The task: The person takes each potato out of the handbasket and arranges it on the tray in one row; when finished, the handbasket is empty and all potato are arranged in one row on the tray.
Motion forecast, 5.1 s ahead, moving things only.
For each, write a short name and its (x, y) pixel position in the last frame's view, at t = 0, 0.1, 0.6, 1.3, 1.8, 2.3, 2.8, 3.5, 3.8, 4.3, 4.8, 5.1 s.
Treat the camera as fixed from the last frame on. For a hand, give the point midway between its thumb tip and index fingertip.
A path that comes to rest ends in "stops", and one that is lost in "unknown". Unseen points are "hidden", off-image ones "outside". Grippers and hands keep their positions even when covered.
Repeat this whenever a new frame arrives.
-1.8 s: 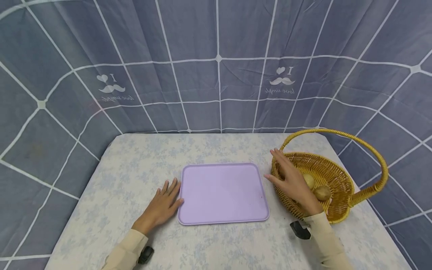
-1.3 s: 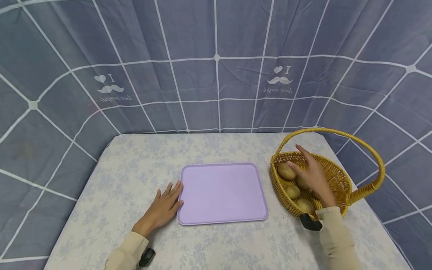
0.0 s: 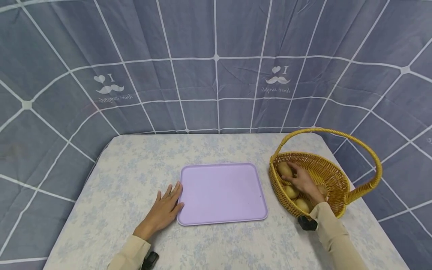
large tan potato: (285, 170) (284, 171) (284, 171) (290, 166) (290, 163) (279, 160) (260, 157) (227, 161) (212, 168) (198, 182) (195, 187) (193, 188)
right hand: (283, 168) (282, 169) (283, 168) (290, 164) (291, 161) (279, 159) (259, 155) (226, 161) (210, 168) (195, 181) (191, 186) (189, 188)

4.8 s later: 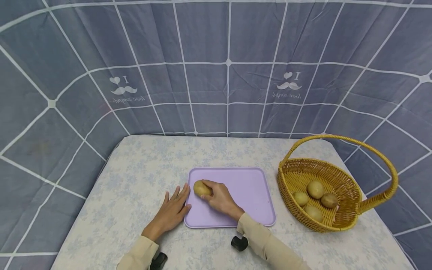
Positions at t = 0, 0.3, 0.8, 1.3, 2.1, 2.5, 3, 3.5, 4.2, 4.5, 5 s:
right hand: (199, 188) (197, 189) (193, 192) (192, 193) (222, 174) (275, 169) (308, 162) (317, 166) (312, 181) (308, 182) (305, 183)

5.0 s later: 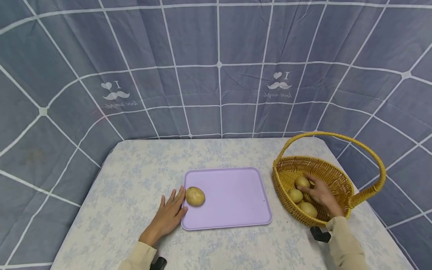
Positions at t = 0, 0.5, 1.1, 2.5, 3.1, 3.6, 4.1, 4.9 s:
oval yellow potato: (302, 184) (301, 183) (303, 177) (259, 161) (232, 170) (219, 182) (213, 189) (213, 194)
right hand: (299, 180) (297, 180) (301, 173) (258, 160) (230, 170) (216, 181) (209, 190) (208, 194)

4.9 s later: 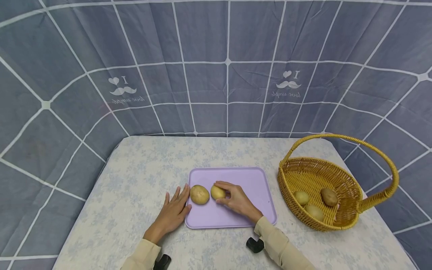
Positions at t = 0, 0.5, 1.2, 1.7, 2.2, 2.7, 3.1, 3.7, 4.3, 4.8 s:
right hand: (213, 193) (211, 194) (210, 194) (209, 194) (210, 192) (215, 188) (231, 179) (286, 169) (299, 171) (293, 176)

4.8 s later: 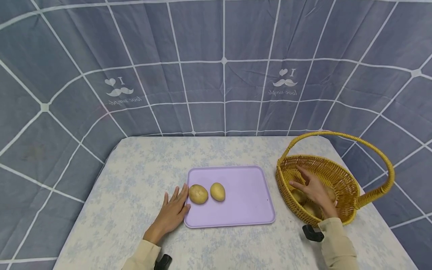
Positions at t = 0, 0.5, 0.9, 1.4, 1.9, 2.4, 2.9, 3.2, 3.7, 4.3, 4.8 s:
small round yellow potato: (299, 195) (299, 195) (299, 194) (300, 194) (300, 193) (300, 184) (292, 170) (279, 168) (251, 174) (235, 187) (235, 190)
right hand: (291, 174) (288, 181) (292, 189) (293, 192) (294, 190) (295, 180) (288, 167) (276, 165) (247, 172) (231, 185) (230, 188)

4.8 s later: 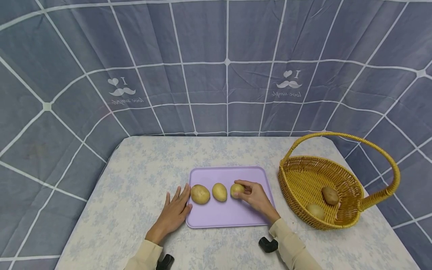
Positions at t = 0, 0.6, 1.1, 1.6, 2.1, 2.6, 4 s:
right hand: (232, 188) (229, 190) (228, 190) (227, 190) (240, 182) (269, 173) (323, 167)

